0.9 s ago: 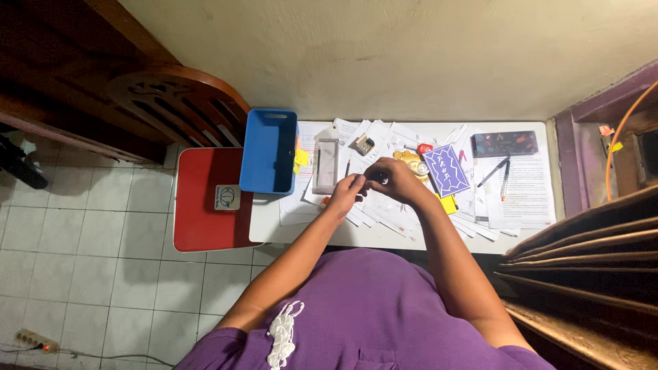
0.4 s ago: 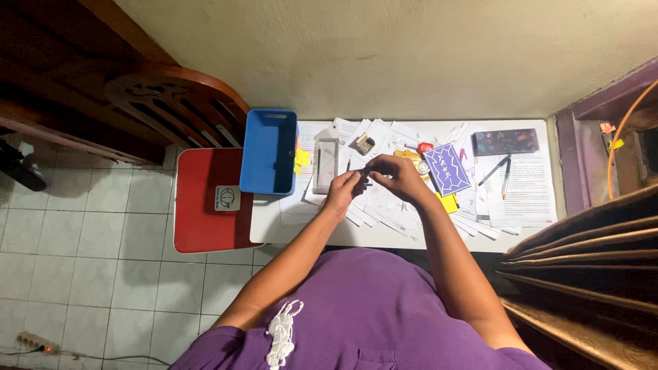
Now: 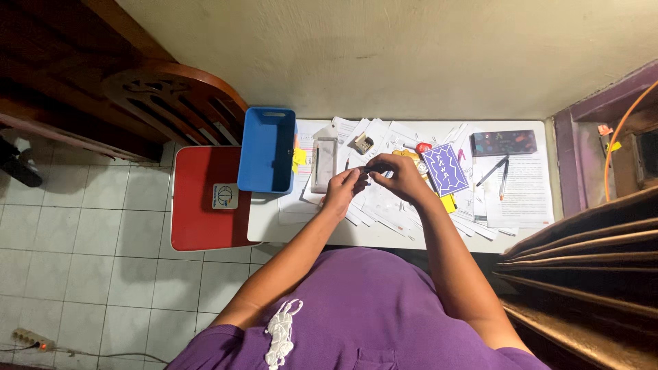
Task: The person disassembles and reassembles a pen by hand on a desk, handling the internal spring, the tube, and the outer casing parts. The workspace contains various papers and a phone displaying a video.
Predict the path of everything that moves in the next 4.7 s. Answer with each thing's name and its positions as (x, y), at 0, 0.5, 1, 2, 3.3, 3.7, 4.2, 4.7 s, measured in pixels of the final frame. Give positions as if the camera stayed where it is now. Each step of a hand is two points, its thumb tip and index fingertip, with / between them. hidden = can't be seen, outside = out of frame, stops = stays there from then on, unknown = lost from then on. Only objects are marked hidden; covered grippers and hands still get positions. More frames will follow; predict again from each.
left hand: (356, 172)/(364, 169) (358, 171)/(365, 168) (360, 172)/(366, 168) (356, 173)/(357, 166) (354, 177)/(359, 171) (355, 176)/(360, 169) (357, 179)/(362, 173) (352, 181)/(354, 179)
right hand: (372, 175)/(370, 166) (375, 175)/(372, 168) (374, 177)/(371, 168) (366, 185)/(363, 165) (357, 189)/(356, 174) stops

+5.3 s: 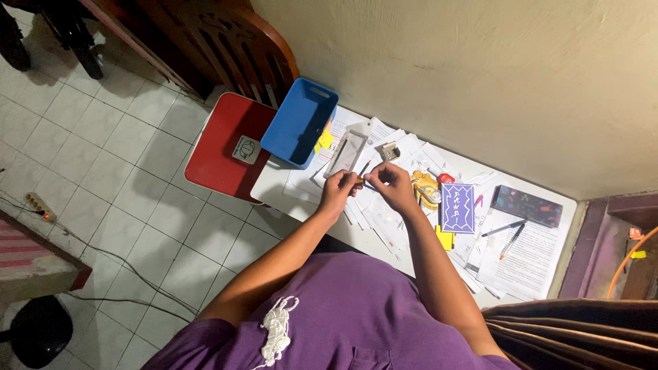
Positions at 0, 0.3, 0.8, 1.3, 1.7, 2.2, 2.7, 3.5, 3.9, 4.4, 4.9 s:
small yellow and black pen part: (360, 184) (360, 178) (360, 172) (369, 168) (390, 172) (401, 177) (392, 177) (385, 151) (378, 147) (365, 144) (341, 141)
left hand: (354, 174)/(358, 180) (354, 170)/(356, 180) (352, 177)/(354, 168) (361, 171)/(365, 166) (381, 177)/(387, 165) (392, 183)/(398, 172) (380, 179)/(394, 169) (380, 159)/(385, 149) (379, 157)/(375, 147) (363, 152)/(362, 142) (340, 149)/(336, 142)
right hand: (368, 177)/(370, 176) (357, 186)/(359, 179) (357, 178)/(363, 170) (367, 177)/(372, 167) (389, 182)/(400, 168) (401, 185)/(410, 173) (387, 185)/(393, 171) (389, 157)/(390, 146) (390, 148)/(386, 140) (371, 152)/(372, 141) (349, 145)/(350, 136)

